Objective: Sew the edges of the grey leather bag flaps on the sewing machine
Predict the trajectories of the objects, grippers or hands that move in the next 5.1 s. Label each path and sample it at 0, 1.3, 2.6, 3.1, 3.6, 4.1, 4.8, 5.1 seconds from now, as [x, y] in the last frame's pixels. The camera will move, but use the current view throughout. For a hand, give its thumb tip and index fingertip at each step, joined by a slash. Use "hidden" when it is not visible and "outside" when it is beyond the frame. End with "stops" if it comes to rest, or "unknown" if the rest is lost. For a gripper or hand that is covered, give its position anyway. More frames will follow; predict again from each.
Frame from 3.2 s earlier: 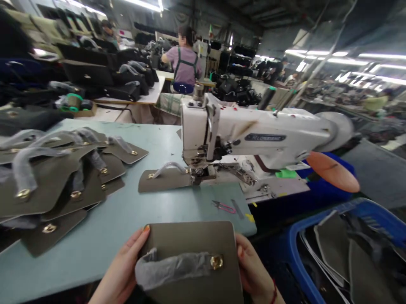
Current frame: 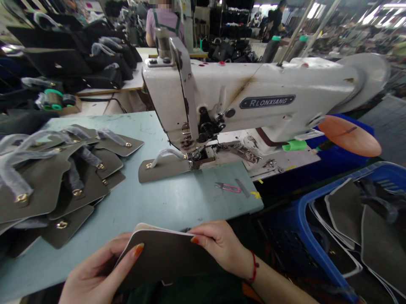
grey leather flap with wrapped handle: [166, 255] [153, 257] [170, 246] [158, 229] [148, 217] [168, 162] [179, 163] [180, 164]
left hand: [140, 248]/[136, 249] [164, 250]/[169, 255] [159, 237]/[167, 248] unknown
right hand: [191, 238]/[183, 238] [167, 239]/[155, 240] [174, 228]/[172, 236] [198, 207]/[191, 209] [175, 220]/[164, 220] [182, 173]/[180, 180] [188, 162]/[187, 176] [188, 163]/[187, 177]

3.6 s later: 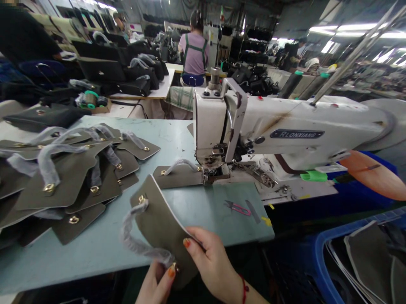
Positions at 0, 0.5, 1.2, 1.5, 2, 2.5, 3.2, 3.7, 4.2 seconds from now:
grey leather flap with wrapped handle: [162, 230] [183, 180] [192, 184] [193, 183] [190, 179] [190, 180] [189, 175] [176, 153] [166, 177]
right hand: [187, 239]/[176, 236] [197, 188]/[194, 194] [203, 177]/[200, 191] [204, 178]/[200, 191] [203, 179]/[202, 190] [203, 176]/[199, 190] [202, 178]/[196, 187] [202, 182]/[197, 192] [209, 186]/[206, 196]

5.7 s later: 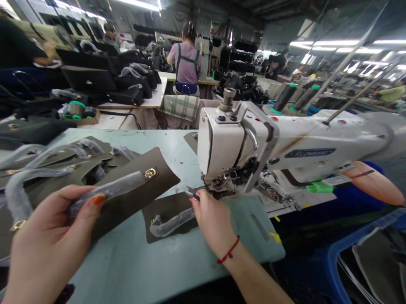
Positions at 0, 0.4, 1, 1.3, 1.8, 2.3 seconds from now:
grey leather flap with wrapped handle: [171, 220] [171, 220] [179, 216] [160, 215] [152, 222] [151, 220]
pink thread snips: [193, 194] [236, 226] [249, 214] stops
right hand: [194, 201]/[197, 199] [235, 226]/[232, 232] [213, 209]/[209, 210] [210, 205]/[207, 220] [213, 201]/[210, 218] [216, 204]/[208, 218]

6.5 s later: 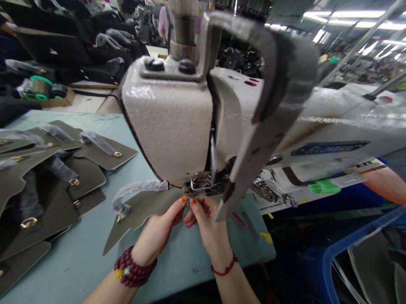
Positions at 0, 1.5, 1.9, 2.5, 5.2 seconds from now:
grey leather flap with wrapped handle: [145, 211] [153, 216] [142, 223] [158, 263] [176, 232]
left hand: [184, 199]/[184, 211] [175, 217]/[178, 225] unknown
right hand: [192, 198]/[189, 211] [188, 204]/[177, 206] [176, 194]/[167, 199] [184, 199]/[186, 217] [190, 196]/[190, 215]

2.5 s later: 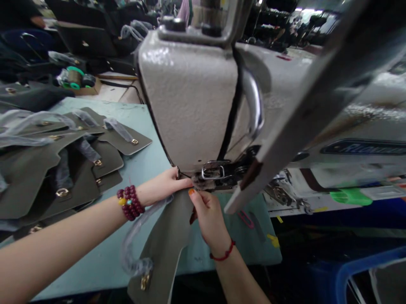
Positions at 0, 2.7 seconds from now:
grey leather flap with wrapped handle: [164, 245] [182, 219]
left hand: [198, 179]/[200, 177] [194, 178]/[194, 168]

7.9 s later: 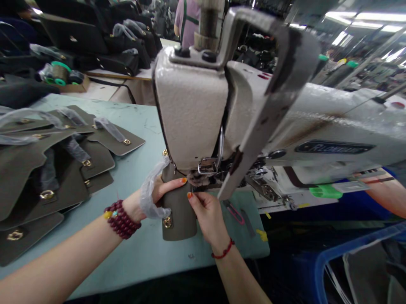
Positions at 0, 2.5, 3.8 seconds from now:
right hand: [189, 194]/[186, 209] [208, 190]/[209, 200] [201, 188]/[194, 195]

